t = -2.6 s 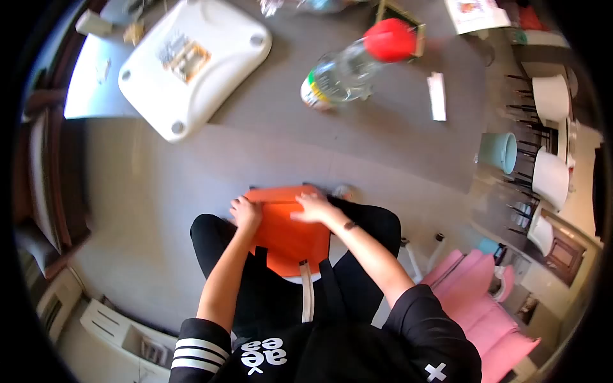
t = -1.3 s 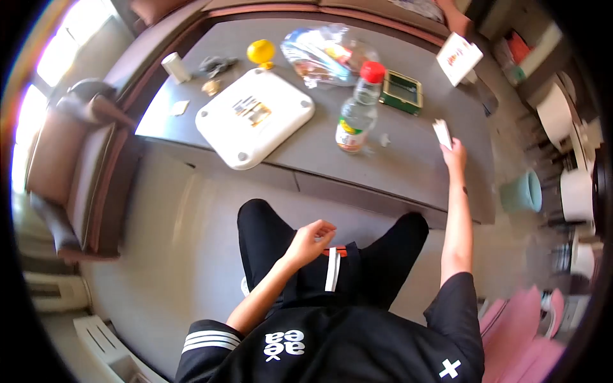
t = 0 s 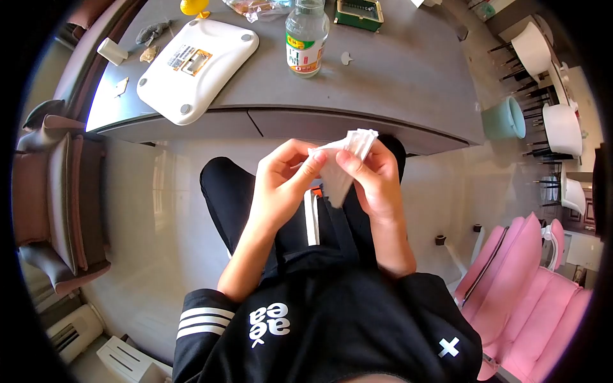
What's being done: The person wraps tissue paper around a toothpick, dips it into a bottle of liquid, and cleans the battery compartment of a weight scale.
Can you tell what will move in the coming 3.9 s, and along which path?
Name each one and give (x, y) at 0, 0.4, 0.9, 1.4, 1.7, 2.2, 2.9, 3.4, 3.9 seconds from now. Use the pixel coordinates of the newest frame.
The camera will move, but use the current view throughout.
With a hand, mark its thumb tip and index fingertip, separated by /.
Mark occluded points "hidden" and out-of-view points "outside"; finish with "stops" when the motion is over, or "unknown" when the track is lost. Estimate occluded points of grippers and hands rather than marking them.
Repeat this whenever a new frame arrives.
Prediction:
folded white tissue: (343, 163) (346, 168) (341, 176) (347, 182) (341, 178) (345, 184) (353, 166) (357, 180) (360, 187)
left hand: (323, 155)/(324, 155) (334, 164)/(331, 153) (324, 157)/(330, 163) (332, 157)/(344, 164) (327, 158)/(330, 158) (315, 157)/(325, 152) (327, 163)/(326, 155) (324, 160)/(329, 151) (327, 163)/(331, 150)
right hand: (343, 155)/(338, 144) (338, 155)/(336, 149) (340, 160)/(341, 156) (347, 173)/(355, 164) (336, 173)/(335, 157) (330, 175)/(340, 169) (340, 166)/(340, 160) (339, 169)/(346, 164) (342, 173)/(351, 170)

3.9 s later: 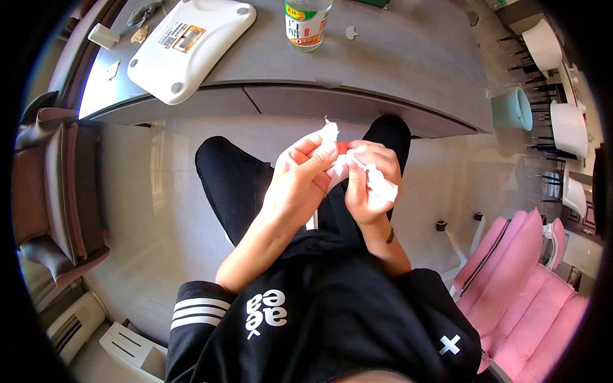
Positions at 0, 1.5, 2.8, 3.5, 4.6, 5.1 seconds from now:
folded white tissue: (369, 177) (445, 77) stops
small scrap of white tissue: (329, 133) (319, 143) (315, 141) (314, 139) hidden (319, 103)
left hand: (329, 145)/(334, 131) (313, 148)/(312, 144) (311, 149)/(314, 137) (309, 152)/(312, 134) (277, 149)/(276, 136) (143, 40)/(143, 39)
right hand: (346, 157)/(356, 154) (311, 165)/(313, 115) (326, 151)/(323, 141) (325, 143)/(322, 129) (282, 148)/(280, 131) (318, 106)/(320, 101)

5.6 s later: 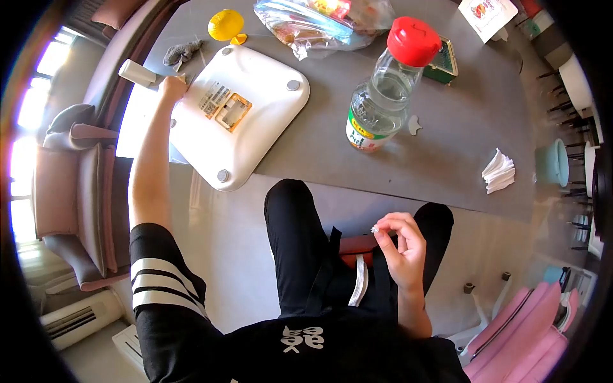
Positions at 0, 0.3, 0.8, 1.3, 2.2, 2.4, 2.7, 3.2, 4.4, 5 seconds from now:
small scrap of white tissue: (374, 229) (377, 243) (400, 302) (385, 330) (379, 335) (383, 334) (381, 333) (379, 332) (389, 338) (385, 342)
wooden toothpick: hidden hidden (370, 309) (368, 328) (365, 335) (368, 334) (370, 333) hidden hidden hidden
left hand: (188, 86)/(180, 89) (175, 67)/(179, 71) (350, 324)/(359, 310) (348, 340)/(358, 329) (349, 336)/(360, 327) (350, 335)/(362, 327) (356, 334)/(362, 327) (370, 336)/(373, 328) (379, 333)/(382, 331) (377, 350)/(380, 337)
right hand: (375, 232)/(379, 228) (378, 248)/(380, 240) (404, 308)/(407, 299) (393, 330)/(393, 327) (385, 333)/(383, 331) (388, 334)/(387, 332) (385, 333)/(386, 327) (385, 331)/(389, 330) (388, 345)/(385, 339) (380, 341)/(387, 342)

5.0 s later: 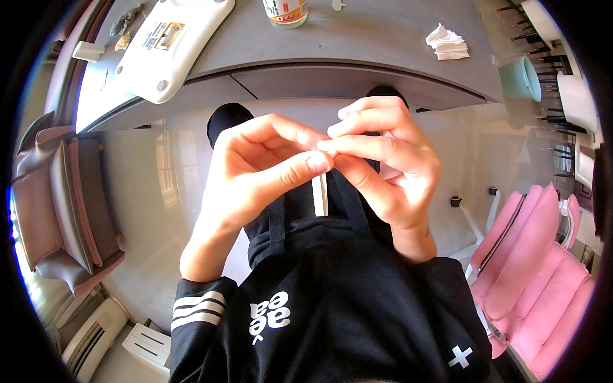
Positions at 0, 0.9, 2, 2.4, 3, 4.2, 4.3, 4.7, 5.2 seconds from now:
small scrap of white tissue: (329, 151) (308, 106) (331, 109) hidden hidden (371, 70) (373, 75) (381, 82) (369, 83)
clear bottle with red flip cap: (285, 11) (285, 11) (285, 11) (285, 11) (285, 11) (285, 11) (285, 11) outside outside
left hand: (318, 160)/(319, 144) (299, 110)/(307, 105) (323, 124)/(333, 123) (306, 106)/(322, 101) (326, 109)/(337, 98) outside unknown
right hand: (326, 160)/(329, 142) (339, 138)/(336, 106) (343, 114)/(349, 101) (341, 122)/(332, 102) (350, 100)/(352, 77) (374, 79)/(373, 67) (376, 84)/(374, 72) (384, 89)/(381, 80) (375, 89)/(371, 82)

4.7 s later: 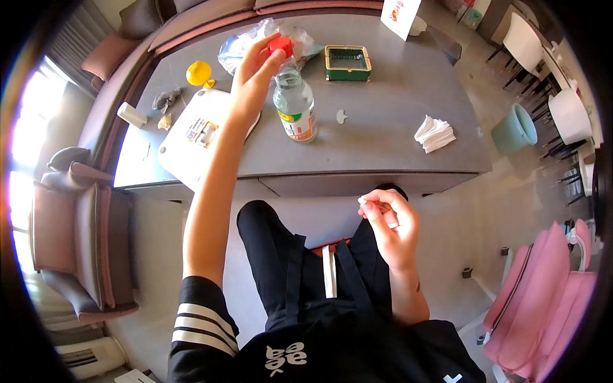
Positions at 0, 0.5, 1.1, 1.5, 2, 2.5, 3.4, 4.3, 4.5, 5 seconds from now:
small scrap of white tissue: (362, 200) (353, 202) (353, 118) (314, 66) (330, 62) (331, 62) (332, 62) (325, 61) stops
clear bottle with red flip cap: (293, 99) (300, 102) (305, 108) (298, 111) (307, 114) (306, 115) (304, 114) stops
left hand: (278, 49)/(279, 37) (279, 44)/(291, 41) (289, 64)/(274, 48) (295, 76)/(273, 50) (302, 74)/(288, 48) (284, 77)/(301, 60) (291, 74)/(299, 66) (292, 56)/(299, 55) (298, 30)/(308, 42) (276, 19)/(301, 39)
right hand: (364, 206)/(362, 199) (357, 207)/(355, 202) (354, 121)/(350, 119) (317, 69)/(314, 67) (330, 66)/(329, 62) (330, 66)/(332, 61) (330, 68)/(332, 63) (325, 67)/(326, 63) stops

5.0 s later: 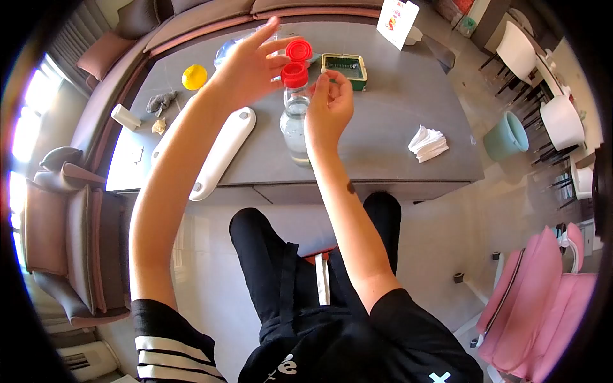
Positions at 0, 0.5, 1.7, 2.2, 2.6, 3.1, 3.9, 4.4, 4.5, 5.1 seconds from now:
small scrap of white tissue: (324, 71) (352, 66) (381, 204) (386, 228) (383, 228) (366, 296) (324, 325) (319, 322) (317, 322) hidden
wooden toothpick: hidden hidden (417, 212) (420, 234) (419, 236) hidden hidden hidden hidden hidden
clear bottle with red flip cap: (296, 119) (301, 122) (319, 252) (318, 253) (307, 249) (279, 247) (228, 246) (221, 250) (217, 249) (212, 256)
left hand: (280, 27)/(303, 49) (317, 152)/(303, 98) (322, 295)/(309, 232) (309, 279)/(295, 227) (307, 276)/(287, 223) (298, 260)/(257, 211) (234, 227)/(192, 191) (236, 235)/(196, 200) (235, 235)/(193, 202) (229, 241)/(179, 209)
right hand: (323, 76)/(322, 73) (353, 70)/(350, 69) (406, 207)/(405, 203) (408, 229)/(410, 225) (404, 224)/(406, 218) (395, 283)/(387, 289) (352, 314)/(334, 312) (348, 303)/(331, 307) (341, 301)/(325, 309) (337, 312)/(315, 323)

